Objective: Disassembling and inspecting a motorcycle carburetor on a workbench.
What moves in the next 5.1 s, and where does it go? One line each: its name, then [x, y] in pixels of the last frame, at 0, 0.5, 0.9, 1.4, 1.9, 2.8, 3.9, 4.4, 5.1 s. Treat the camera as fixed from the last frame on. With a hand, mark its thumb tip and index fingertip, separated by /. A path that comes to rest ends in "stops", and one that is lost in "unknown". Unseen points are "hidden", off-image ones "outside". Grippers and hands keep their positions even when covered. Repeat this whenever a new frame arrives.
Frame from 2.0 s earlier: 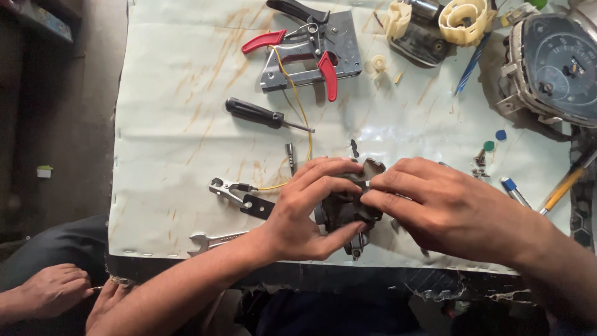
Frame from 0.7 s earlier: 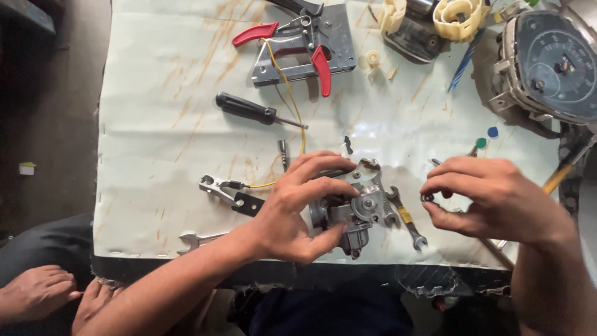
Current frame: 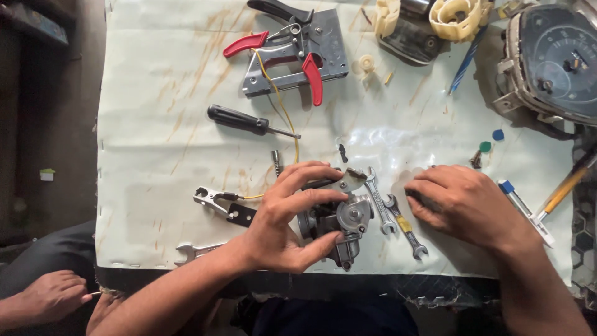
metal carburetor: [336, 218] [332, 218] [340, 216] [347, 222] [340, 239] [337, 247] [348, 241] [347, 240] [356, 241]
left hand: [335, 237]/[341, 198] [327, 230]/[339, 199] [342, 234]/[323, 163] [348, 232]/[330, 172] [357, 236]/[325, 204] [342, 220]/[325, 206] [358, 266]/[352, 203] [360, 272]/[344, 199] [359, 279]/[358, 196]
right hand: [413, 205]/[411, 189] [413, 205]/[407, 188] [416, 205]/[409, 185] [380, 236]/[375, 210] [380, 244]/[377, 212] [385, 261]/[382, 208] [393, 266]/[373, 237] [440, 245]/[436, 227] [428, 203]/[422, 184]

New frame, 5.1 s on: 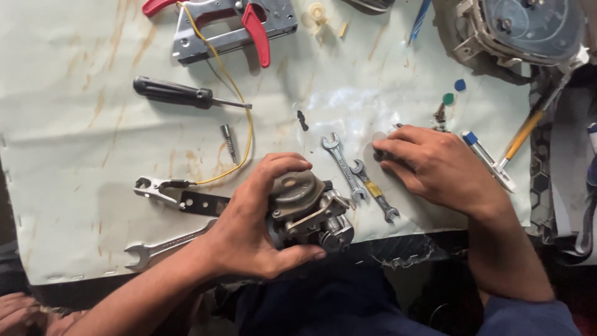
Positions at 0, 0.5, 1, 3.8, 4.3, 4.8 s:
metal carburetor: [308, 213] [306, 209] [308, 211] hidden hidden [278, 209]
small metal nut: [379, 155] [380, 157] [343, 240] hidden hidden hidden
right hand: [382, 165]/[375, 146] [381, 167]/[384, 153] [346, 247]/[352, 231] unknown

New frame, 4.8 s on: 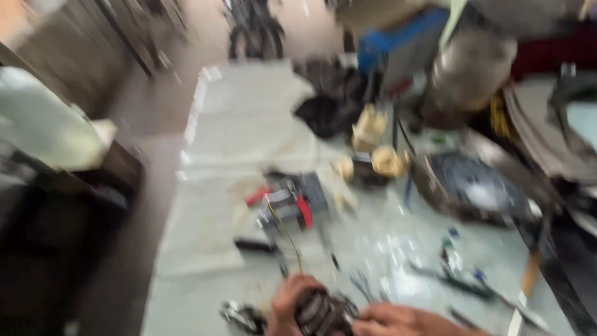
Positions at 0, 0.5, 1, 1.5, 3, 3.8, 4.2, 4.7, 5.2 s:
metal carburetor: [323, 315] [326, 293] [326, 287] stops
small metal nut: hidden hidden [357, 294] [356, 296] [356, 296] [364, 299] [368, 301] [359, 299] [361, 300]
left hand: [326, 308]/[320, 286] [344, 311]/[321, 267] [345, 306]/[322, 263] stops

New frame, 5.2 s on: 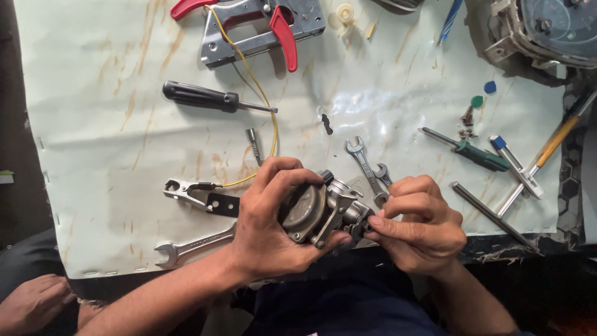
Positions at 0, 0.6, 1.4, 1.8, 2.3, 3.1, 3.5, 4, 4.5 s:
metal carburetor: [321, 213] [321, 214] [327, 213] [326, 214] [326, 213] [329, 213] [334, 213] [333, 212] [328, 214]
small wrench with yellow tape: [385, 177] [385, 177] [385, 177] [385, 177] [385, 177] [385, 177] [385, 177] [427, 188] [440, 254]
right hand: [363, 235]/[372, 225] [363, 234]/[372, 225] [361, 244]/[376, 221] [365, 237]/[379, 217] [364, 231]/[371, 221] [370, 233]/[375, 220] [431, 194]/[441, 183] [420, 202]/[420, 191] [464, 257]/[461, 249]

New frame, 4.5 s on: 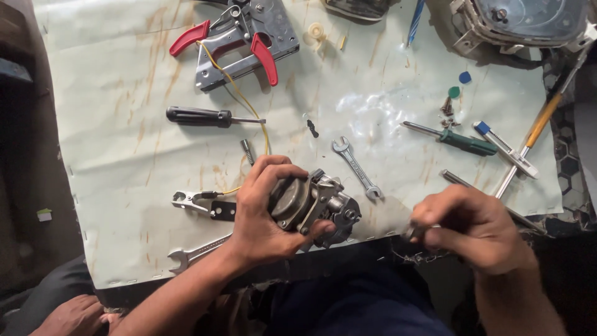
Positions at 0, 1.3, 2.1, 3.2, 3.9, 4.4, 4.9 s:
small wrench with yellow tape: [414, 231] [391, 224] [367, 263] hidden [390, 216] [373, 210] [330, 272]
right hand: [445, 235]/[438, 226] [367, 233]/[365, 219] [372, 271]/[356, 255] [369, 243]/[367, 244] [389, 225]/[378, 212] [378, 219]/[377, 213] [341, 255]/[329, 269]

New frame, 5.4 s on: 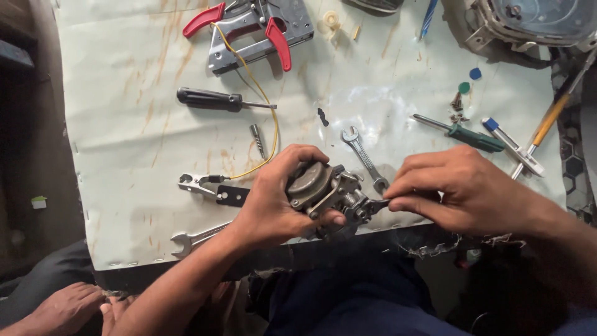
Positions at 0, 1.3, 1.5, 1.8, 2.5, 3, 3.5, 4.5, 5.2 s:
metal carburetor: [326, 196] [327, 198] [326, 197] [327, 199] [327, 201] [326, 199] [322, 205] [322, 216] [324, 216]
small metal nut: [367, 209] [361, 216] [361, 215] [365, 217] [366, 218] [362, 216] [357, 230] [355, 235] [359, 235]
small wrench with yellow tape: [396, 201] [358, 283] [411, 230] [390, 205] [379, 201] [372, 199] [352, 263] [398, 259] [367, 230]
left hand: [342, 223]/[324, 162] [343, 226]/[319, 164] [346, 227]/[321, 162] [345, 228]/[323, 164] [345, 229]/[323, 163] [343, 226]/[320, 167] [336, 221]/[318, 173] [339, 252]/[317, 185] [337, 250]/[321, 182]
right hand: [397, 210]/[388, 203] [366, 296]/[348, 291] [421, 237]/[402, 220] [408, 212]/[399, 199] [364, 205]/[363, 173] [385, 208]/[391, 181] [367, 251]/[339, 288] [410, 270]/[407, 270] [375, 237]/[394, 212]

